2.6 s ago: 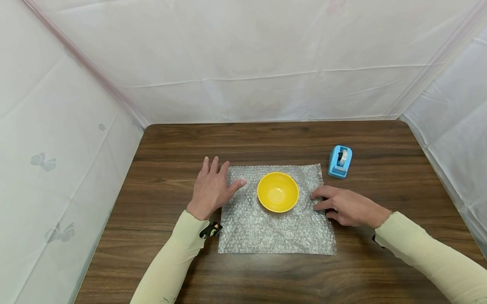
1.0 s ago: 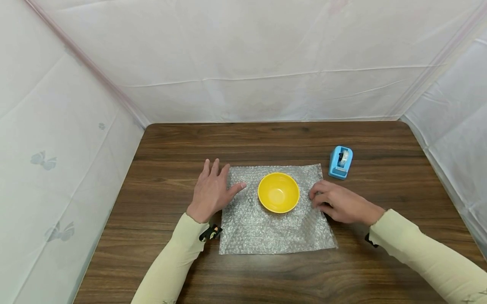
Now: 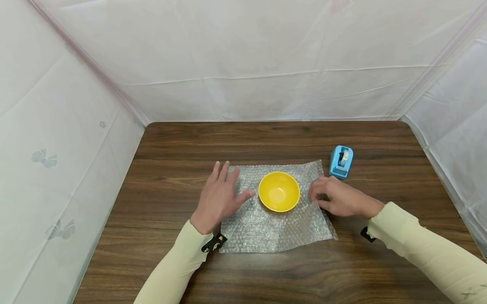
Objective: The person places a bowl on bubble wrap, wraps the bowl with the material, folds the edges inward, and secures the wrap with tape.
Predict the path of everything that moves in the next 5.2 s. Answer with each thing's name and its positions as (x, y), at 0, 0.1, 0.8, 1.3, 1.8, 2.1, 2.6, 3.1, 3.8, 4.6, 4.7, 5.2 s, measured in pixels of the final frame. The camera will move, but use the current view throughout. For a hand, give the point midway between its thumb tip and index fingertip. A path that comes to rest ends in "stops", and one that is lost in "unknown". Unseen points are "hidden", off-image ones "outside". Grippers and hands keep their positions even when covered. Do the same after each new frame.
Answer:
left hand: (240, 181) (243, 183) (270, 200) (299, 220) (304, 217) (300, 211) (289, 210) (282, 197) (269, 190) (263, 182) stops
right hand: (308, 205) (307, 204) (305, 200) (304, 198) (301, 199) (302, 198) (299, 195) (304, 196) (306, 190) (304, 188) stops

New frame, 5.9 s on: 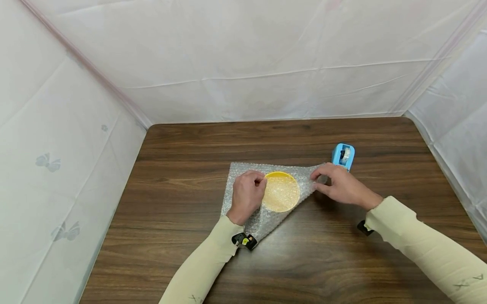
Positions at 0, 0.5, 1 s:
right hand: (307, 183) (318, 162) (316, 158)

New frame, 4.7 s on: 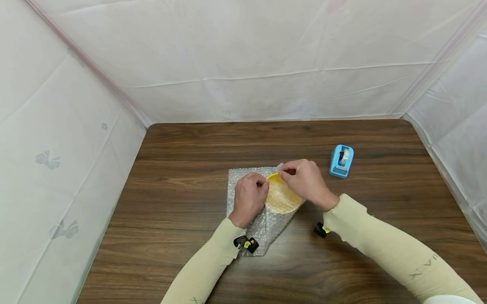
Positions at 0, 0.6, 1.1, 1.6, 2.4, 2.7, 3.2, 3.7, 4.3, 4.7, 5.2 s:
right hand: (274, 174) (265, 184) (264, 186) (263, 187) (263, 189) (264, 192) (264, 192) (264, 192) (265, 194) stops

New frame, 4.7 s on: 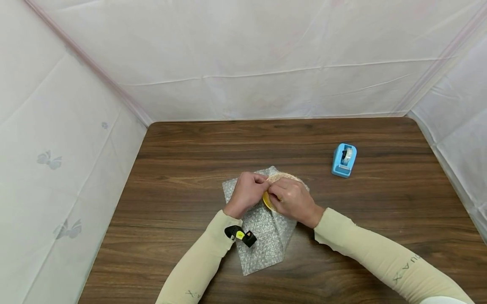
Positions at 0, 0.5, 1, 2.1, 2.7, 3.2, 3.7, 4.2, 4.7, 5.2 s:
left hand: (264, 187) (261, 188) (260, 189) (265, 187) (250, 175) (224, 187) (226, 179) (226, 174) (231, 172) (239, 171)
right hand: (264, 194) (265, 196) (280, 196) (279, 211) stops

